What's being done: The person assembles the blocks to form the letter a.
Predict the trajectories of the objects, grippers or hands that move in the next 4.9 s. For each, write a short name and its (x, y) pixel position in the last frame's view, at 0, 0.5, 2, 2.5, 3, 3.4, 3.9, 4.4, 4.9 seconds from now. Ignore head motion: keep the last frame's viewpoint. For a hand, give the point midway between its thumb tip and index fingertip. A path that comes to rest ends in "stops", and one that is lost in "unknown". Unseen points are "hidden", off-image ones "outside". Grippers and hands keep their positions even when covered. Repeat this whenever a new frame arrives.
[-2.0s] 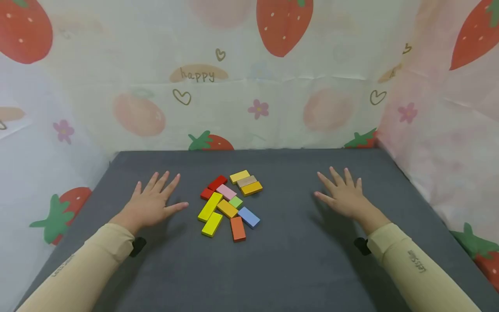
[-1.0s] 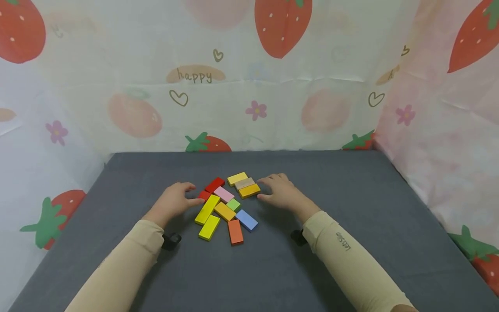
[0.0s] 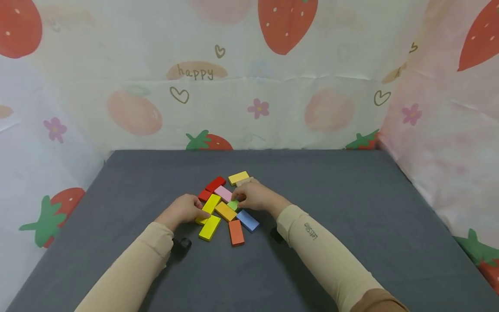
long yellow block: (208, 208) (209, 208) (218, 193) (244, 182) (273, 182) (289, 189) (298, 195) (301, 200) (302, 204)
small green block: (232, 205) (233, 204) (255, 192) (278, 196) (302, 195) (312, 202) (311, 209) (314, 215) (311, 225)
left hand: (206, 211) (206, 211) (217, 194) (240, 184) (269, 183) (282, 189) (292, 195) (294, 200) (294, 196)
right hand: (233, 201) (232, 202) (252, 190) (275, 193) (297, 193) (305, 199) (305, 204) (307, 211) (306, 218)

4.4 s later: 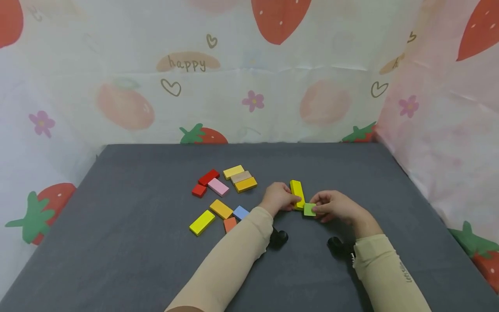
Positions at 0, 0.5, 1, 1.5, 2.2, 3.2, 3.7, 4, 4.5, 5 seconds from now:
small green block: (310, 210) (307, 220) (305, 221) stops
blue block: (241, 212) (241, 212) (241, 212) (241, 212) (241, 212) (241, 212) (241, 212) (245, 218) (245, 216) (262, 194)
left hand: (290, 195) (289, 191) (290, 192) (290, 193) (289, 194) (248, 197) (240, 207) (241, 208) (240, 209) (254, 192)
right hand: (302, 205) (302, 213) (301, 215) (301, 216) (301, 215) (295, 200) stops

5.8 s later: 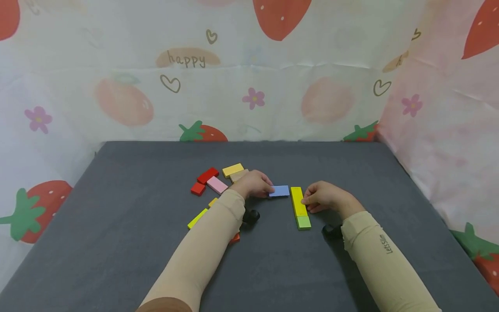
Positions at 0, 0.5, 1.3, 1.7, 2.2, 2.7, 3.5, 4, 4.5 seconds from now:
left hand: (270, 188) (271, 190) (272, 190) (274, 190) (273, 187) (270, 183) (245, 176) (245, 183) (247, 185)

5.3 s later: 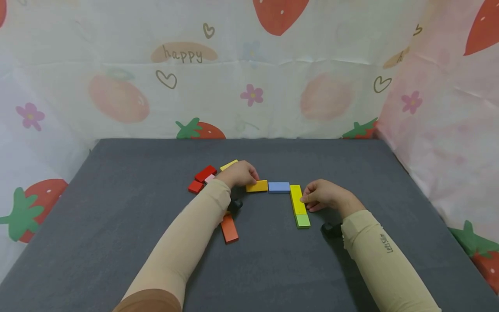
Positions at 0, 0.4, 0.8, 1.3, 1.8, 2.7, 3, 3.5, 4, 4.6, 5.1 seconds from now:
natural wood block: hidden hidden hidden hidden hidden (241, 172) (241, 172) (244, 175) (245, 177) (259, 180) (296, 216)
left hand: (254, 181) (254, 182) (258, 185) (257, 184) (250, 177) (237, 171) (237, 172) (237, 176) (240, 178) (252, 179) (286, 212)

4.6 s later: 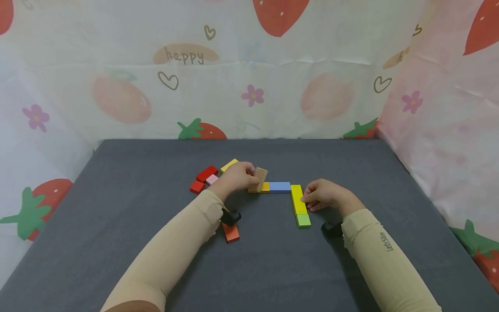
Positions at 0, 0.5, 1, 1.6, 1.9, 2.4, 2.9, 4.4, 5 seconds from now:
natural wood block: (260, 179) (296, 215) (309, 236) stops
left hand: (252, 179) (287, 211) (299, 231) (298, 234) (299, 236) (307, 240) (308, 239) (237, 170) (229, 164)

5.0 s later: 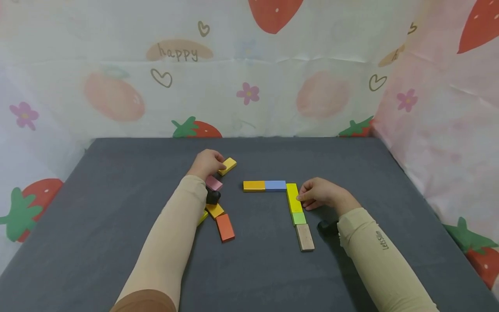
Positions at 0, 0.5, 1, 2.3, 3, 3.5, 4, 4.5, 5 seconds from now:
pale yellow block: (227, 166) (230, 167) (233, 169) (275, 206) (278, 213) stops
left hand: (224, 163) (227, 169) (229, 170) (268, 202) (271, 209) (272, 211) (272, 211) (259, 194) (227, 175)

